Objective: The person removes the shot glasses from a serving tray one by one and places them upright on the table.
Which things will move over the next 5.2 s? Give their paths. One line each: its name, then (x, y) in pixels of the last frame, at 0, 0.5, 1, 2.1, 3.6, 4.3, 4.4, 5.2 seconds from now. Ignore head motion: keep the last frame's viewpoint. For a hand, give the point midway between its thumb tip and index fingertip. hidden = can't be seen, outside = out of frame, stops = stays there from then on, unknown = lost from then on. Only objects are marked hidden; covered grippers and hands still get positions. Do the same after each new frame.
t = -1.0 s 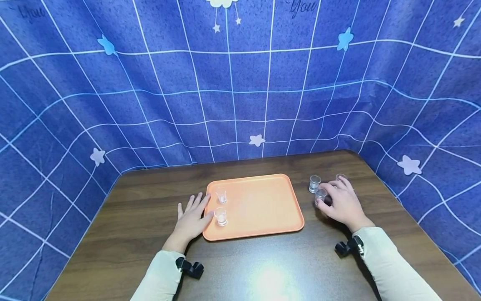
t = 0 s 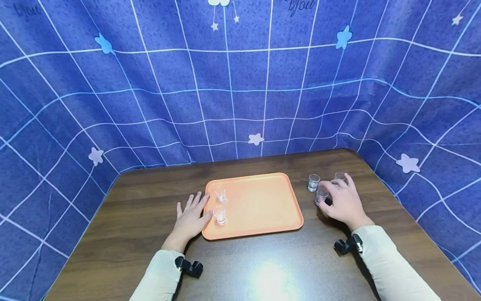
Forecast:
clear shot glass: (221, 196) (221, 196) (221, 196) (221, 196) (222, 195) (251, 188) (258, 188) (315, 191)
right hand: (315, 193) (306, 179) (283, 175) (225, 185) (215, 191) (243, 186) (249, 186) (307, 190)

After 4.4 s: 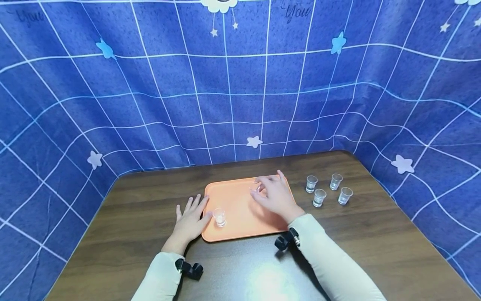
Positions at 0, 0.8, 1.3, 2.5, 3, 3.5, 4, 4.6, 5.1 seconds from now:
clear shot glass: (257, 189) (312, 191) (339, 199) (354, 213) stops
right hand: (248, 187) (305, 191) (335, 197) (350, 211) (349, 204) (327, 186) (289, 185) (253, 189) (228, 199)

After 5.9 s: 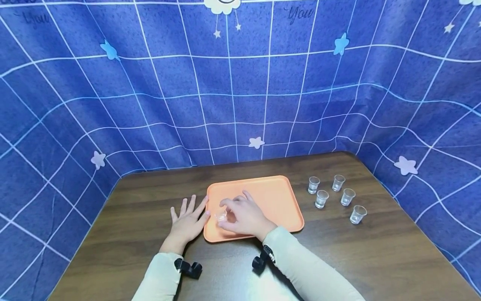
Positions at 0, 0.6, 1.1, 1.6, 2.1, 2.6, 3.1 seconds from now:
clear shot glass: (222, 218) (222, 216) (240, 209) (282, 203) (316, 205) (331, 214) (333, 216)
right hand: (215, 215) (214, 216) (231, 209) (273, 204) (309, 204) (323, 212) (326, 214)

